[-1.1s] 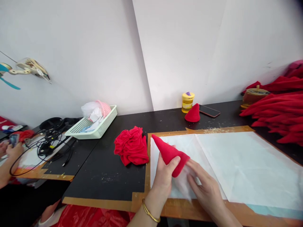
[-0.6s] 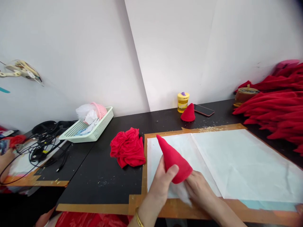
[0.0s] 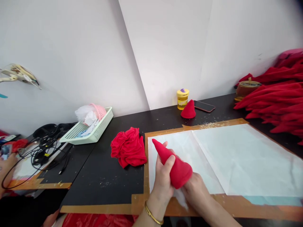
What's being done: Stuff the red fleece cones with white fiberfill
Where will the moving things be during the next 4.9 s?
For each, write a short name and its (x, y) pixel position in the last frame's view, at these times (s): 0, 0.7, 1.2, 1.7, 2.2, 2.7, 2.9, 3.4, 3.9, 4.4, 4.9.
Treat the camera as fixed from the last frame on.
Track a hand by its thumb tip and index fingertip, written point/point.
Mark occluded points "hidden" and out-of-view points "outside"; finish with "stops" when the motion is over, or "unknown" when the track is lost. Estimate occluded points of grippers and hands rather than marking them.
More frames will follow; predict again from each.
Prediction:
red fleece cone: (175, 166) (169, 160) (171, 164) (168, 158) (156, 158) (157, 156) (144, 152) (163, 158) (166, 161) (164, 162) (159, 161)
white fiberfill wad: (180, 196) (184, 172) (182, 167) (180, 163) (178, 160) (173, 163) (161, 157) (177, 164) (175, 170) (177, 169) (176, 166)
small white fiberfill tuft: hidden hidden hidden hidden hidden (188, 172) (212, 155) (215, 159) stops
left hand: (173, 154)/(166, 143) (167, 151)/(164, 147) (180, 164)/(165, 147) (166, 154)/(163, 146) (165, 153)/(160, 151) (164, 152)/(159, 149) (154, 148)/(149, 146) (162, 152)/(163, 148) (162, 152)/(170, 154) (170, 163)/(163, 150) (163, 159)/(158, 148)
right hand: (179, 174)/(173, 177) (181, 162)/(175, 162) (186, 160)/(173, 158) (177, 169)/(171, 164) (175, 183)/(166, 181) (187, 160)/(179, 152) (205, 150)/(202, 144) (180, 177)/(169, 177) (182, 177)/(171, 176) (175, 191)/(164, 187) (174, 174)/(172, 172)

